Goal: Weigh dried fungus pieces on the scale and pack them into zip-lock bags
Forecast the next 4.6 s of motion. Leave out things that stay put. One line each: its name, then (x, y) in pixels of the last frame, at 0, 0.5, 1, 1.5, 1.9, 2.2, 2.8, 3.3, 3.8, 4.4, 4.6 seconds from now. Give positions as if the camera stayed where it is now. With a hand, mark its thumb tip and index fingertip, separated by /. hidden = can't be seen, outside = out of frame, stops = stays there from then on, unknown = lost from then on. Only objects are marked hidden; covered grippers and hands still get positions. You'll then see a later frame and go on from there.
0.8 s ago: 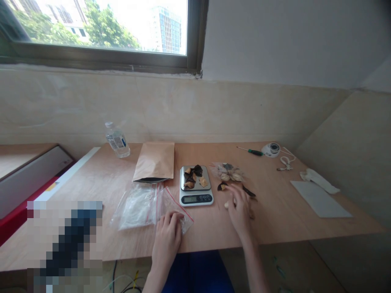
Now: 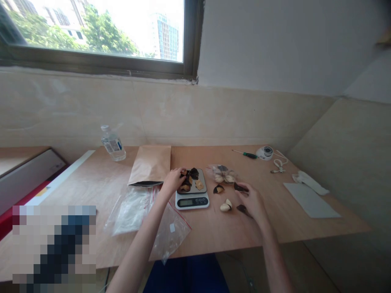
clear zip-lock bag with red seal: (170, 233) (170, 233) (170, 233) (163, 232) (171, 228) (171, 225) (173, 220) (173, 209) (174, 207) (170, 205) (170, 205)
long dark fungus piece: (241, 187) (182, 170) (181, 176) stops
brown fungus wedge with dark edge: (183, 173) (178, 197) (217, 228) (229, 224) (239, 221) stops
small tan fungus piece: (199, 185) (199, 185) (199, 185) (199, 185) (199, 185) (199, 185) (199, 185) (200, 183) (173, 200) stops
left hand: (185, 177)/(187, 171) (179, 204)/(178, 191) (216, 238)/(220, 226) (193, 221)/(193, 216) (176, 214)/(174, 219) (176, 220)/(177, 229) (155, 223)/(159, 232) (165, 198)/(170, 200) (165, 189)/(172, 200) (162, 189)/(168, 199) (163, 188)/(168, 200)
right hand: (239, 189)/(238, 184) (184, 175)/(180, 170) (219, 187)/(214, 185) (227, 207)/(220, 205) (195, 223)/(187, 223) (185, 220)/(181, 217) (196, 208)/(194, 214) (199, 185)/(198, 180) (184, 181)/(182, 175) (189, 188)/(185, 183) (190, 186)/(188, 180)

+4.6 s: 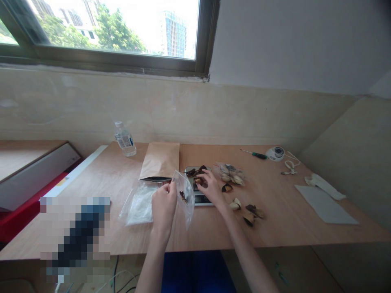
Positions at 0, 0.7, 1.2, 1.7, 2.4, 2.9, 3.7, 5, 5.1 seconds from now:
clear zip-lock bag with red seal: (183, 199) (183, 202) (183, 204) (185, 201) (185, 192) (175, 190) (179, 198) (201, 206) (201, 206)
long dark fungus piece: (191, 173) (191, 173) (193, 173) (181, 176) hidden hidden hidden hidden hidden
rounded orange-brown fungus piece: (198, 181) (185, 197) (184, 198) (182, 187) (183, 186) (173, 184) hidden hidden hidden
broad black fungus piece: (203, 168) (203, 168) (203, 168) (203, 168) (194, 172) (198, 223) (179, 196) hidden hidden
left hand: (173, 183)/(178, 195) (173, 184)/(178, 197) (174, 186)/(177, 199) (176, 185)/(176, 196) (176, 185)/(178, 195) (165, 186)/(168, 195) (169, 195)/(174, 205) (187, 205)/(191, 195) (186, 205)/(190, 196)
right hand: (198, 183)/(196, 177) (193, 186)/(183, 185) (192, 173)/(189, 171) (185, 174)/(184, 170) (199, 170)/(197, 166) (195, 203)/(192, 197) (197, 192)/(196, 176) (217, 203)/(207, 192) (216, 202)/(206, 191)

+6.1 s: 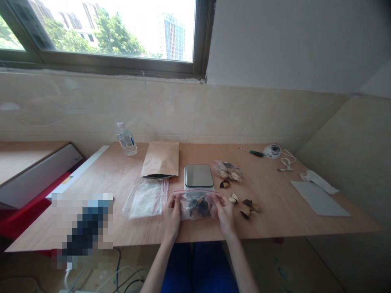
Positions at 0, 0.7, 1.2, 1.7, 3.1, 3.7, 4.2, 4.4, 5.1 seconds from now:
clear zip-lock bag with red seal: (198, 206) (197, 205) (196, 205) (196, 207) (192, 214) (192, 216) (194, 219) (194, 218) (191, 214)
left hand: (180, 196)/(184, 197) (178, 196)/(178, 195) (177, 196)/(178, 195) (177, 196)/(178, 195) (183, 204)/(185, 202) (182, 203)/(182, 202) (183, 203)/(187, 207) (181, 203)/(185, 207) (179, 201)/(181, 202)
right hand: (214, 195)/(210, 195) (216, 194)/(213, 194) (217, 195)/(214, 194) (219, 196)/(215, 194) (191, 199)/(192, 204) (194, 199)/(194, 204) (188, 198)/(188, 203) (188, 198)/(188, 202) (197, 199)/(194, 205)

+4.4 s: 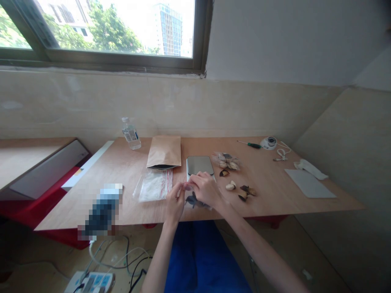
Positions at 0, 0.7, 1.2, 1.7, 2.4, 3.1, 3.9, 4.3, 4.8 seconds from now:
clear zip-lock bag with red seal: (197, 198) (194, 195) (192, 193) (198, 194) (243, 169) (246, 169) stops
brown fungus wedge with dark edge: (243, 195) (243, 195) (243, 195) (243, 195) (243, 195) (243, 195) (244, 197) (245, 198) (198, 167)
curled black and tan fungus piece: (224, 173) (224, 173) (224, 173) (224, 173) (224, 173) (224, 172) (205, 163) stops
pale cream fungus piece: (231, 186) (231, 186) (231, 186) (231, 186) (231, 186) (231, 186) (194, 162) stops
left hand: (185, 186)/(188, 190) (183, 184)/(185, 186) (176, 182)/(179, 185) (177, 180)/(179, 186) (204, 183)/(208, 184) (231, 190)/(232, 183) (195, 164)/(195, 158) (180, 178)/(183, 175) (176, 194)/(181, 191)
right hand: (191, 182)/(191, 186) (198, 184)/(197, 189) (203, 183)/(200, 185) (217, 180)/(211, 184) (253, 158)/(252, 160) (231, 168)/(226, 164) (210, 166)/(207, 161) (245, 200)/(237, 193) (197, 169)/(195, 163)

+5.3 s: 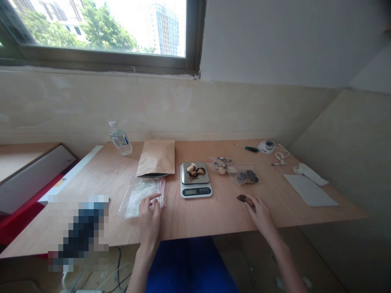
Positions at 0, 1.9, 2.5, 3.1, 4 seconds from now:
ragged brown fungus piece: (245, 199) (204, 177) stops
left hand: (156, 201)/(159, 196) (147, 172)/(150, 167) (148, 168)/(150, 165) (155, 187)/(154, 183) (158, 201)/(159, 205)
right hand: (246, 202)/(243, 194) (155, 171)/(151, 165) (198, 184)/(193, 180) (199, 202)/(189, 199) (170, 208)/(162, 205)

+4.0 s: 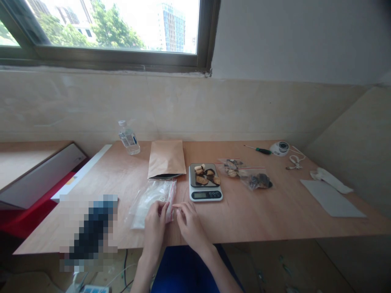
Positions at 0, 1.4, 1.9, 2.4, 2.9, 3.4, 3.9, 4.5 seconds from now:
tan and dark fungus chunk: hidden hidden hidden hidden (171, 180) (212, 172) (206, 168) (210, 172)
left hand: (168, 203)/(168, 207) (166, 170)/(168, 166) (163, 171)/(165, 167) (164, 171)/(166, 167) (160, 172)/(163, 168) (163, 173)/(166, 169) (198, 176)/(200, 168) (205, 181)/(196, 174)
right hand: (180, 212)/(172, 208) (174, 174)/(174, 172) (168, 170)/(166, 164) (172, 170)/(168, 163) (172, 184)/(171, 184) (219, 170)/(217, 171) (209, 163)/(207, 164) (214, 184)/(219, 171)

